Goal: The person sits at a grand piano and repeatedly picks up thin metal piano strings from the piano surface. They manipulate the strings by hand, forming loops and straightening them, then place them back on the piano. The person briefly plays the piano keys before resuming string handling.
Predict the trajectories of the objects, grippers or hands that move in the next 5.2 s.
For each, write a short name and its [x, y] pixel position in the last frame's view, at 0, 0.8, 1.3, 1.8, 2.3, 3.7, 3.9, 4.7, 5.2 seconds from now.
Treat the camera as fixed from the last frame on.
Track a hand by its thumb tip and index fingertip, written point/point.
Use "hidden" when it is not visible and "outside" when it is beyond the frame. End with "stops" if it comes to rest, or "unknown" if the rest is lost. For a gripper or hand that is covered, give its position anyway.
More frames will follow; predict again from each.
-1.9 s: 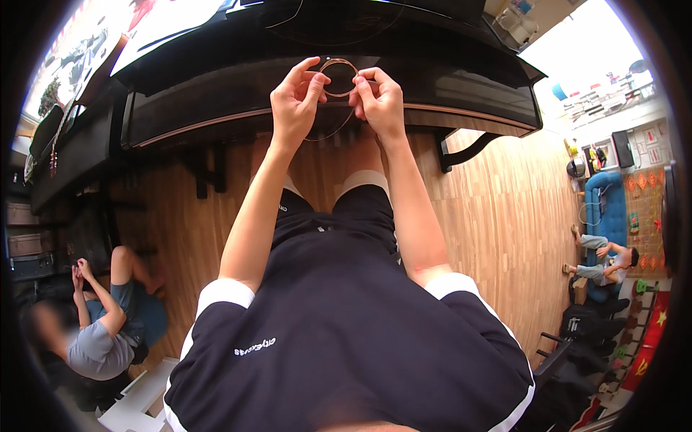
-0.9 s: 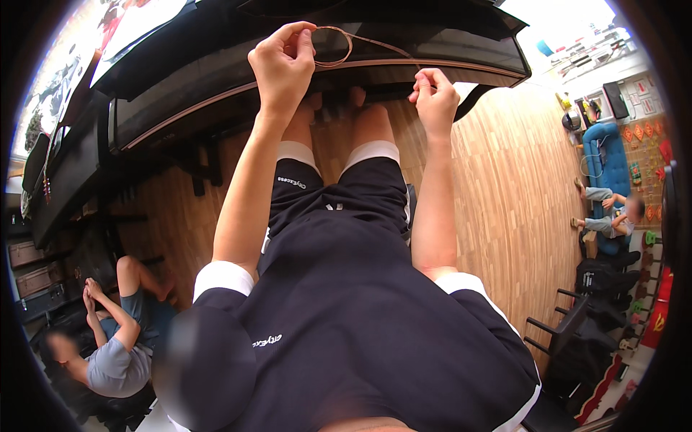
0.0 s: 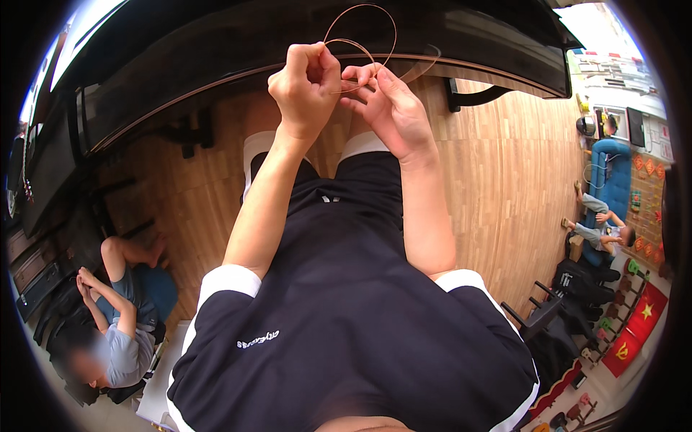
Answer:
thin copper-colored metal string: [362, 54] [354, 97] [293, 206] [324, 155] [350, 116] [344, 99] [344, 99] [332, 99] [340, 105]
left hand: [327, 48]/[322, 52] [311, 76]/[322, 79] [267, 92]/[289, 97] [295, 92]/[306, 90] [313, 127]/[318, 118] [309, 126]/[313, 121] [307, 130]/[307, 130] [308, 124]/[305, 110] [302, 132]/[306, 125]
right hand: [392, 64]/[366, 82] [395, 91]/[374, 87] [375, 123]/[351, 135] [304, 188]/[298, 183] [355, 130]/[346, 134] [361, 107]/[354, 115] [364, 107]/[358, 115] [359, 111]/[353, 119] [373, 104]/[367, 112]

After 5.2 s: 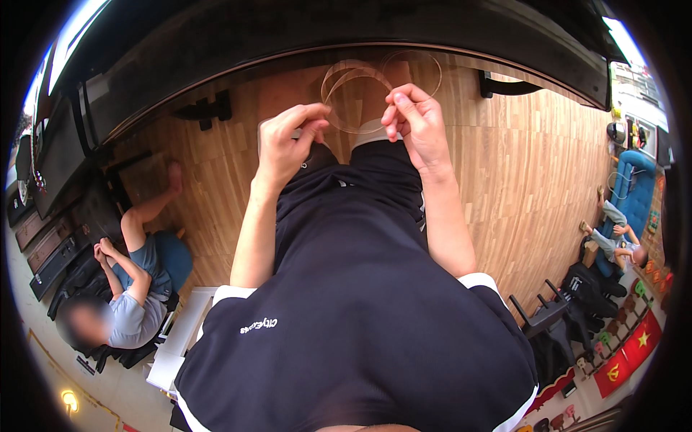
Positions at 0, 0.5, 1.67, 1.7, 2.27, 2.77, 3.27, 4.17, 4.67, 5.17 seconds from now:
thin copper-colored metal string: [362, 92] [372, 100] [370, 161] [385, 198] outside hidden hidden hidden hidden hidden
left hand: [320, 119]/[324, 111] [320, 106]/[334, 93] [212, 245]/[227, 240] [201, 259]/[217, 254] unknown
right hand: [399, 93]/[391, 101] [388, 95]/[382, 105] [479, 109]/[477, 102] [478, 110]/[475, 104] [443, 110]/[434, 75] [367, 125]/[341, 132] [470, 80]/[447, 109] outside outside outside

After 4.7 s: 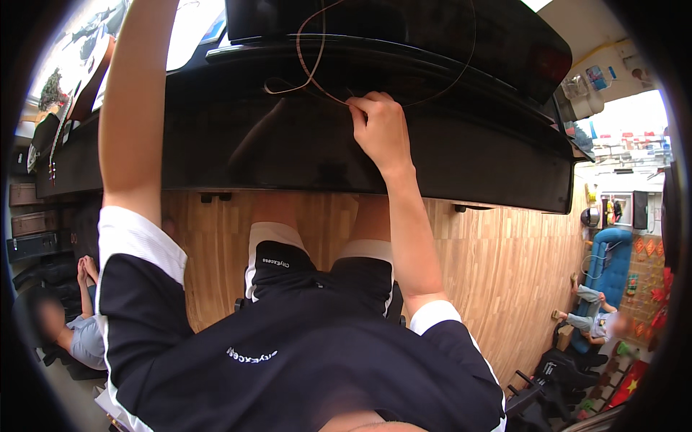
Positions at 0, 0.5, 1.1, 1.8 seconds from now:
thin copper-colored metal string: [302, 32] [310, 21] [323, 19] [323, 19]
right hand: [356, 105]/[349, 101] [355, 98]/[349, 87] [372, 114]/[382, 126] [307, 140]/[315, 149]

